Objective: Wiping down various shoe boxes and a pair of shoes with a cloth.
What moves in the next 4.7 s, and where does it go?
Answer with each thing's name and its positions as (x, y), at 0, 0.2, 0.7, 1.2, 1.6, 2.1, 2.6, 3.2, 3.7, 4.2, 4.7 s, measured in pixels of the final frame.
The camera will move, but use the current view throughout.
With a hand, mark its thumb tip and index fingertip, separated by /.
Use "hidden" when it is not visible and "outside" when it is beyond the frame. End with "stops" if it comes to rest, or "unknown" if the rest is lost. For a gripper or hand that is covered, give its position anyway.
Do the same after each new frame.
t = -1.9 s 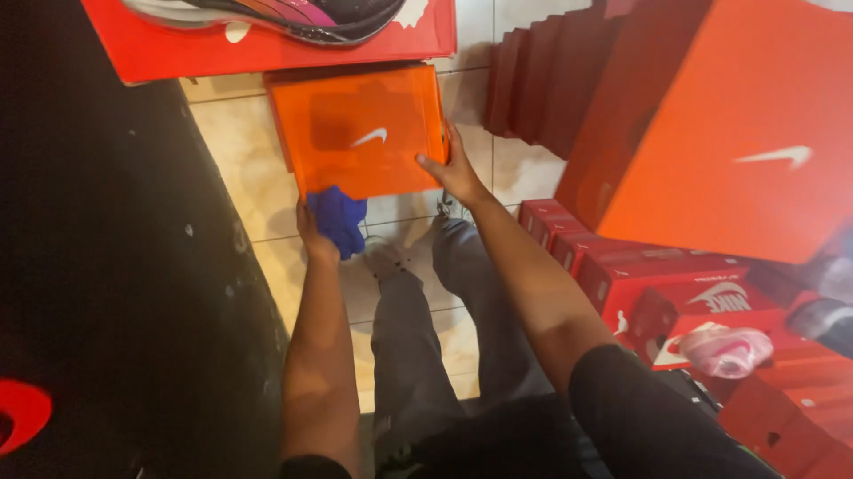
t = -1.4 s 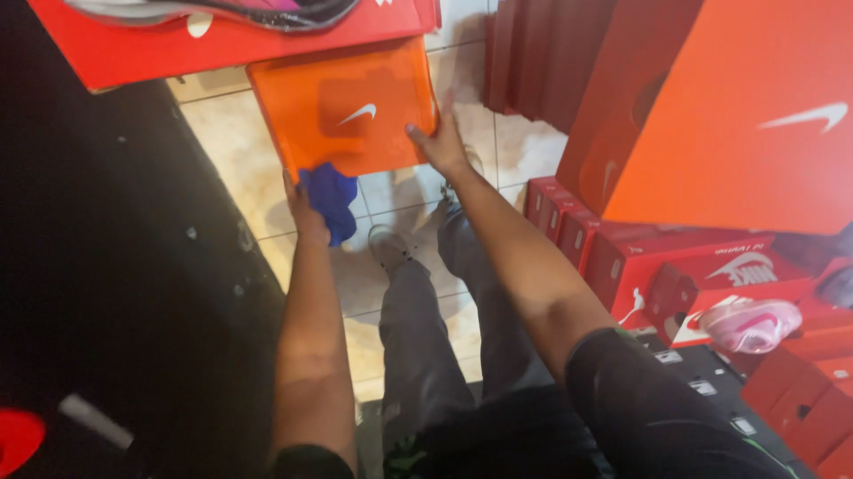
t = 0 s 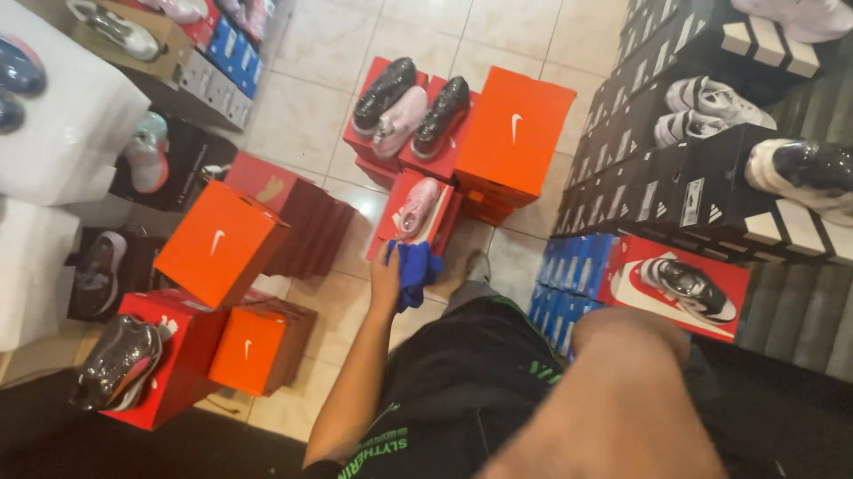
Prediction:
blue cloth: (414, 273) (454, 255) (515, 187) (551, 139) (521, 90) (521, 86) (530, 87) (455, 76) (426, 62) (422, 64) (435, 58)
large orange Nike shoe box: (516, 130) (516, 130) (516, 130) (516, 130) (499, 130) (499, 127) (496, 126) (469, 100) (458, 106) stops
left hand: (399, 245)/(403, 238) (440, 224)/(443, 218) (492, 159)/(494, 149) (477, 146)/(475, 143) (484, 141)/(450, 158) (487, 129)/(456, 148) (483, 129)/(459, 144) (440, 135)/(405, 131) (430, 146)/(391, 140) (448, 147)/(386, 142) (463, 148)/(389, 128)
right hand: (605, 467)/(556, 418) (808, 381)/(818, 391) (574, 168)/(569, 173) (542, 135)/(550, 133) (499, 141)/(502, 103) (517, 132)/(503, 105) (516, 137)/(517, 93) (474, 154)/(447, 103) (447, 132)/(419, 80) (436, 104)/(413, 63) (428, 77)/(408, 67)

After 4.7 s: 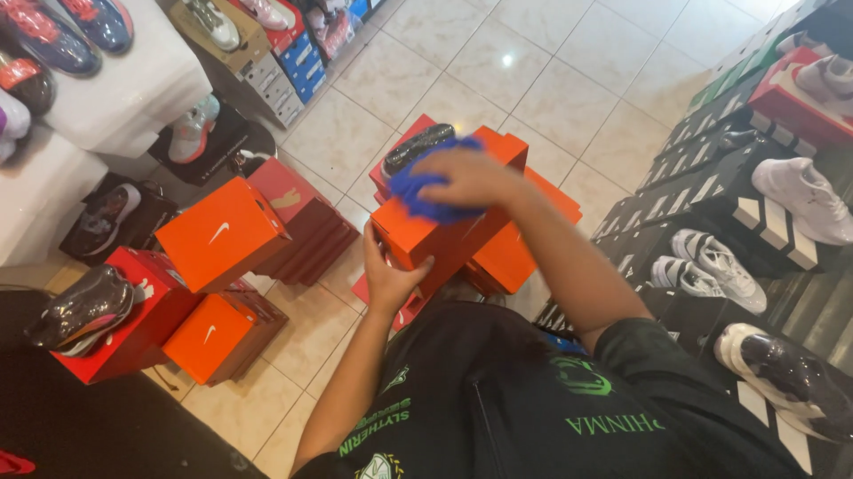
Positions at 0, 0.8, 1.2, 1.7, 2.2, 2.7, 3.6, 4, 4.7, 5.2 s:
blue cloth: (433, 180) (444, 171) (480, 147) (464, 124) (428, 161) (374, 207) (436, 156) (442, 140) (373, 223) (366, 222)
large orange Nike shoe box: (446, 217) (448, 218) (438, 221) (427, 204) (436, 200) (433, 205) (425, 198) (428, 217) (418, 200) (414, 206)
left hand: (435, 264)/(373, 219) (435, 262)/(374, 213) (416, 248)/(356, 216) (396, 236)/(344, 209) (381, 237)/(359, 223) (378, 242)/(358, 224) (379, 239)/(356, 229) (379, 241)/(347, 220) (356, 240)/(344, 228) (355, 253)/(341, 239)
right hand: (416, 197)/(407, 175) (423, 211)/(415, 181) (461, 190)/(459, 143) (431, 202)/(441, 138) (395, 234)/(402, 195) (391, 272)/(361, 238) (403, 226)/(397, 174) (406, 199)/(403, 144) (416, 283)/(412, 257) (415, 280)/(390, 250)

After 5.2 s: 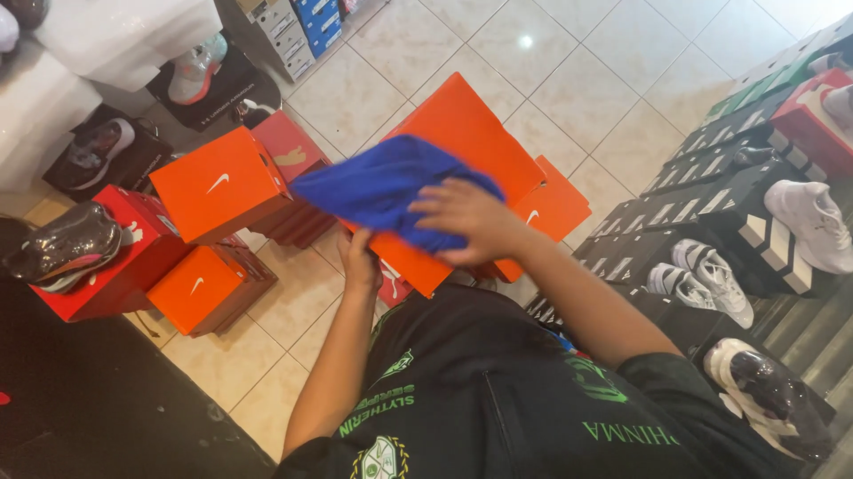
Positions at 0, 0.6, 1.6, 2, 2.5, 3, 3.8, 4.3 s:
blue cloth: (393, 192) (466, 169) (446, 168) (457, 158) (461, 141) (499, 151) (498, 127) (517, 111)
large orange Nike shoe box: (444, 182) (390, 189) (376, 218) (386, 214) (406, 225) (376, 159) (407, 173) (412, 180)
left hand: (372, 222)/(359, 205) (319, 215)/(321, 200) (308, 238)/(320, 207) (308, 231)/(321, 199) (327, 233)/(338, 205) (309, 210)/(335, 192) (339, 216)/(371, 214) (347, 216)/(381, 216)
right hand: (435, 259)/(413, 225) (470, 234)/(472, 195) (462, 221)/(442, 165) (457, 181)/(451, 132) (460, 153)/(453, 112) (507, 182)/(517, 154) (473, 192)/(488, 146) (495, 174)/(512, 121)

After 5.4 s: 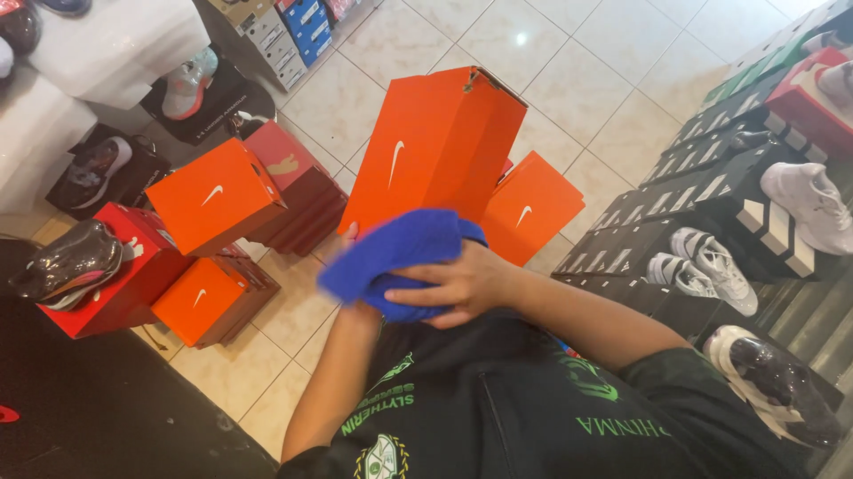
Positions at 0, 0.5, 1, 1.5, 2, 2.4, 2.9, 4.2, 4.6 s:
blue cloth: (400, 262) (403, 237) (435, 218) (498, 202) (499, 186) (488, 160) (432, 192) (258, 415) (254, 381)
large orange Nike shoe box: (426, 162) (419, 163) (421, 167) (427, 150) (409, 186) (335, 172) (317, 208) (128, 429) (162, 374)
left hand: (356, 221)/(395, 219) (345, 221)/(382, 220) (352, 224)/(385, 224) (376, 231)/(354, 215) (381, 226)/(352, 193) (312, 214)/(330, 209) (304, 255)/(325, 245) (92, 465)/(89, 413) (124, 402)/(92, 410)
right hand: (421, 318)/(388, 301) (429, 294)/(400, 266) (451, 265)/(446, 271) (464, 218)/(472, 181) (476, 205)/(475, 177) (427, 263)/(428, 222) (406, 271)/(409, 227) (226, 398)/(235, 351) (228, 361)/(244, 331)

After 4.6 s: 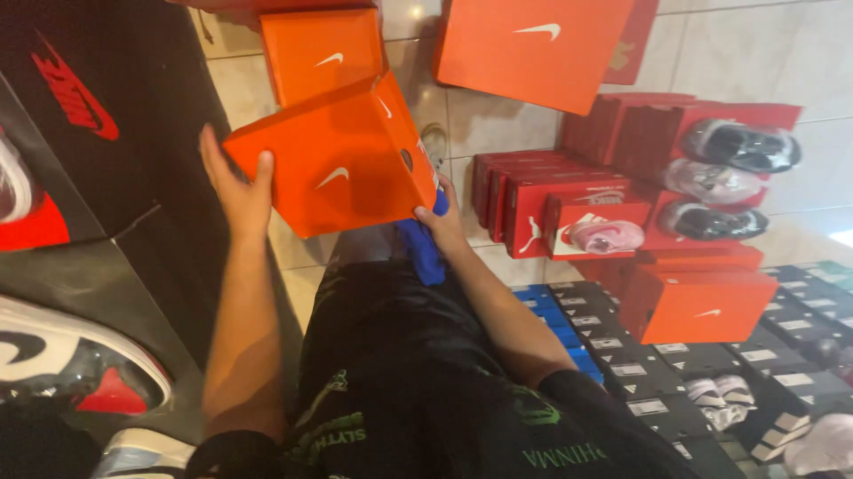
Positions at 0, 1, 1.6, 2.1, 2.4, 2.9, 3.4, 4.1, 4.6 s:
blue cloth: (424, 246) (424, 119) (427, 128) (511, 118) (547, 110) (492, 125) (445, 134) (440, 141) (473, 139)
large orange Nike shoe box: (336, 160) (373, 77) (375, 79) (405, 36) (405, 36) hidden hidden hidden hidden
orange Nike shoe box: (533, 43) (533, 43) (533, 43) (533, 43) (521, 39) (436, 70) (390, 97) (397, 95) (427, 68)
left hand: (272, 156)/(222, 132) (348, 86)/(321, 86) (347, 90)/(321, 80) (454, 41)/(444, 31) (480, 45)/(468, 24) (374, 99)/(365, 81) (339, 131)/(334, 118) (352, 111)/(344, 112) (362, 109)/(351, 99)
right hand: (414, 205)/(437, 172) (408, 85)/(422, 86) (416, 104)/(428, 100) (519, 104)/(519, 99) (556, 89)/(570, 85) (481, 122)/(494, 109) (436, 134)/(444, 120) (432, 139)/(441, 123) (477, 137)/(481, 129)

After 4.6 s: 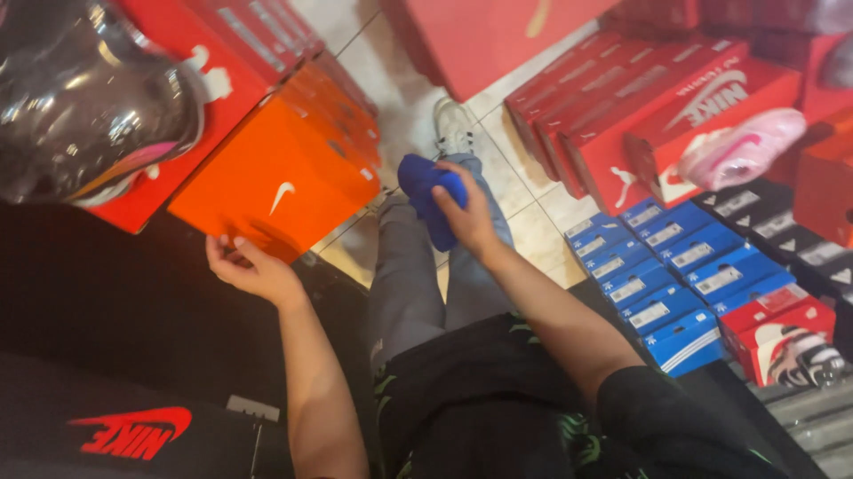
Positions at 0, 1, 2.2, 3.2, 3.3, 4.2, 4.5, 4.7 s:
blue cloth: (431, 194) outside outside outside outside (439, 40) outside outside
left hand: (235, 240)/(208, 240) outside (417, 36)/outside (471, 79)/(436, 41) (488, 71)/(431, 48) (504, 88)/(438, 78) (494, 87)/(427, 79) (495, 85)/(426, 77)
right hand: (435, 190)/(438, 167) outside (447, 19)/outside outside outside (430, 21)/(421, 38) outside outside

